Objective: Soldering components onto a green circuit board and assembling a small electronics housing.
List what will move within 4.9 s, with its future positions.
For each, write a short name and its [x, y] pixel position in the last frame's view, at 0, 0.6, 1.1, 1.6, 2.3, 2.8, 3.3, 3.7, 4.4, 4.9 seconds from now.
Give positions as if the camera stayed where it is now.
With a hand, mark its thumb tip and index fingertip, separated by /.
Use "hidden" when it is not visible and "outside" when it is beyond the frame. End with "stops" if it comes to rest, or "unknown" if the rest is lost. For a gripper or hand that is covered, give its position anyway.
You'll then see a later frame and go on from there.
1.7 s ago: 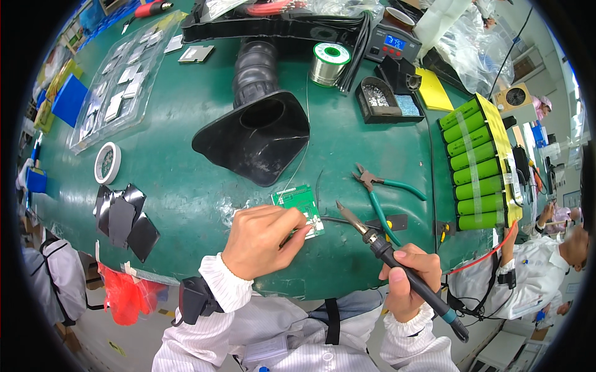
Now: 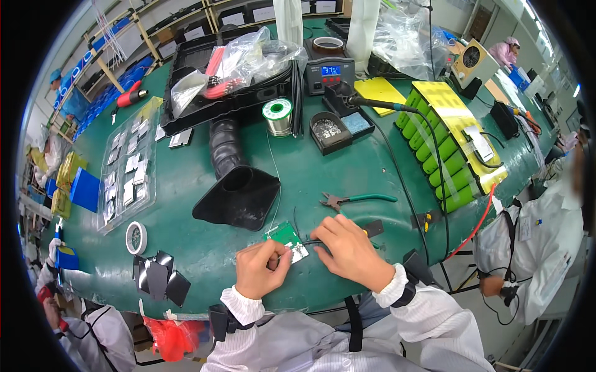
green circuit board with metal back plate and black leads: [287, 243] [281, 247] [277, 253] [277, 248] [276, 255] [280, 280] [275, 288] [271, 283] [272, 291] [279, 295]
left hand: [289, 253]/[281, 256] [234, 244]/[235, 245] [239, 267]/[241, 254] [264, 266]/[257, 267] [258, 268]/[253, 269] [273, 292]/[274, 289] [270, 299]/[266, 299] [265, 292]/[260, 297] [285, 290]/[250, 265] [290, 303]/[267, 273]
right hand: [320, 248]/[319, 237] [313, 242]/[316, 238] [300, 241]/[306, 237] [296, 225]/[302, 224] [296, 238]/[303, 234] [295, 263]/[304, 259] [296, 272]/[308, 262] [289, 265]/[300, 255] [286, 290]/[297, 284] [291, 286]/[299, 277]

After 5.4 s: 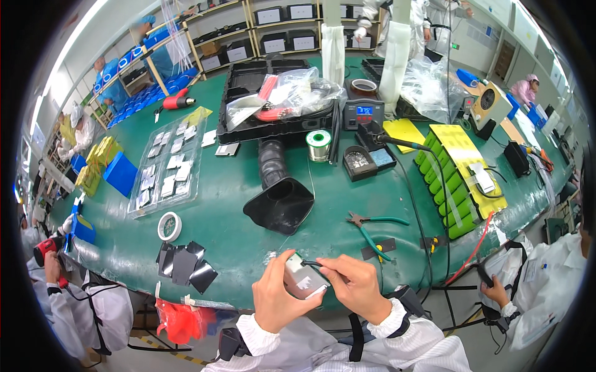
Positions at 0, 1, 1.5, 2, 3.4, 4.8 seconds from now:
green circuit board with metal back plate and black leads: [304, 276] [298, 250] [288, 218] [290, 213] [315, 220] [335, 240]
left hand: [321, 291]/[295, 252] [305, 267]/[287, 228] [301, 229]/[272, 203] [305, 223]/[277, 202] [310, 219]/[326, 219] [296, 243]/[303, 259]
right hand: [325, 269]/[321, 260] [348, 239]/[351, 219] [303, 242]/[311, 221] [310, 235]/[315, 213] [312, 257]/[326, 235] [377, 233]/[366, 239]

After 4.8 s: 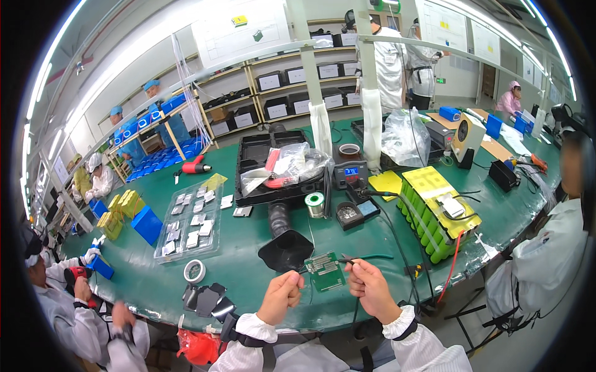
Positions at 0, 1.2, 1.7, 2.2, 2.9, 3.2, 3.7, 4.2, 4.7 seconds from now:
green circuit board with metal back plate and black leads: [325, 272] [330, 270] [326, 272] [325, 274] [321, 303] [313, 296] [311, 298] [314, 302] [304, 287]
right hand: [357, 264]/[349, 270] [351, 275]/[350, 279] [346, 277]/[346, 282] [344, 280]/[344, 282] [346, 316]/[343, 305] [339, 315]/[340, 300] [339, 311]/[339, 299] [329, 326]/[322, 316] [332, 342]/[325, 321]

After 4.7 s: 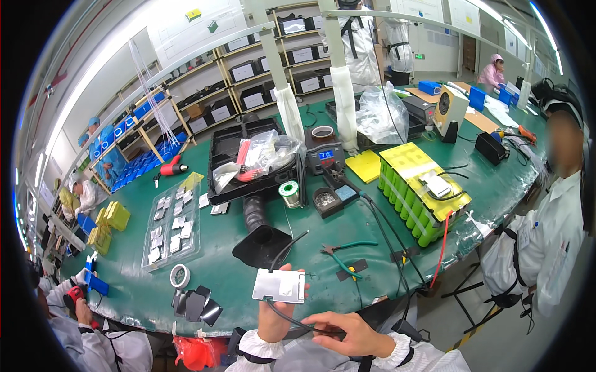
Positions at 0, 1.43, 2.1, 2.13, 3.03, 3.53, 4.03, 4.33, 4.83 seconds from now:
green circuit board with metal back plate and black leads: [279, 286] [328, 294] [334, 301] [333, 303] [260, 342] [234, 360] [228, 342] [235, 322] [259, 306]
left hand: [285, 305]/[284, 266] [325, 307]/[330, 282] [304, 307]/[337, 291] [305, 308]/[338, 293] [234, 350]/[269, 330] [211, 371]/[240, 346] [206, 350]/[233, 331] [213, 328]/[247, 313] [269, 314]/[272, 303]
right hand: [316, 341]/[305, 320] [330, 317]/[327, 295] [351, 325]/[358, 301] [352, 324]/[358, 303] [377, 328]/[375, 326] [351, 361]/[351, 354] [329, 349]/[329, 345] [284, 363]/[284, 360] [313, 351]/[313, 349]

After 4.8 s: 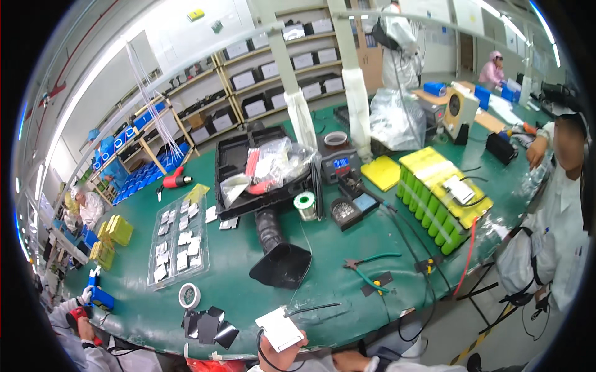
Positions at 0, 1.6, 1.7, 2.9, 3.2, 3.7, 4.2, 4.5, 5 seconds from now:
green circuit board with metal back plate and black leads: [279, 329] [278, 336] [279, 334] [297, 339] [288, 352] [290, 363] [307, 291] [309, 293] [313, 297]
clear bag of black wires: [293, 160] [260, 119] [255, 119] [238, 279] stops
clear bag of red wires: [258, 171] [258, 171] [258, 171] [270, 163] [256, 173] stops
left hand: [291, 337]/[292, 324] [266, 337]/[279, 325] [279, 338]/[287, 329] [282, 354]/[302, 326] outside/[290, 338] outside/[276, 358] outside [313, 365]/[303, 368] [318, 354]/[313, 352]
right hand: [332, 366]/[332, 364] [280, 91]/[291, 98] [275, 93]/[284, 101] [280, 170]/[285, 144] [240, 279]/[249, 253] [298, 353]/[295, 349] [323, 304]/[314, 292] [335, 288]/[334, 276] [362, 271]/[362, 262]

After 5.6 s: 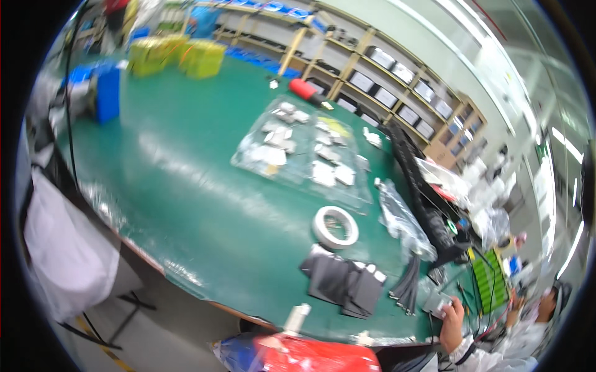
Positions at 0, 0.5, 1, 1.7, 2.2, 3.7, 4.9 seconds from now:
green circuit board with metal back plate and black leads: [437, 304] [431, 306] [448, 294] [474, 321] [471, 328] [438, 307] [442, 309]
clear bag of black wires: [408, 242] [408, 242] [408, 242] [408, 242] [408, 242] [384, 243] [359, 259]
clear bag of red wires: [442, 183] [442, 183] [442, 183] [442, 183] [442, 183] [442, 183] [467, 157]
left hand: outside/[221, 371] [359, 333]/[373, 299] [370, 298]/[376, 268] [478, 334]/[464, 330] [477, 331]/[468, 333] [421, 295]/[422, 273] [451, 151]/[460, 145]
right hand: [444, 308]/[443, 300] [437, 305]/[437, 298] [451, 296]/[450, 291] [474, 336]/[484, 332] [475, 327]/[464, 314] [440, 311]/[447, 303] [445, 311]/[448, 306]

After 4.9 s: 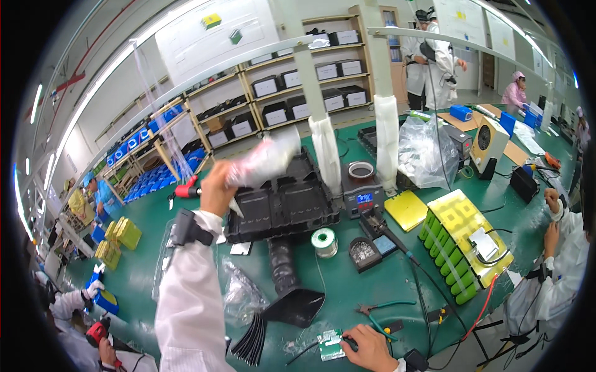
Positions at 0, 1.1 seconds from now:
clear bag of red wires: [261, 164] [271, 269]
left hand: [238, 183]/[238, 167] [254, 303]/[257, 279]

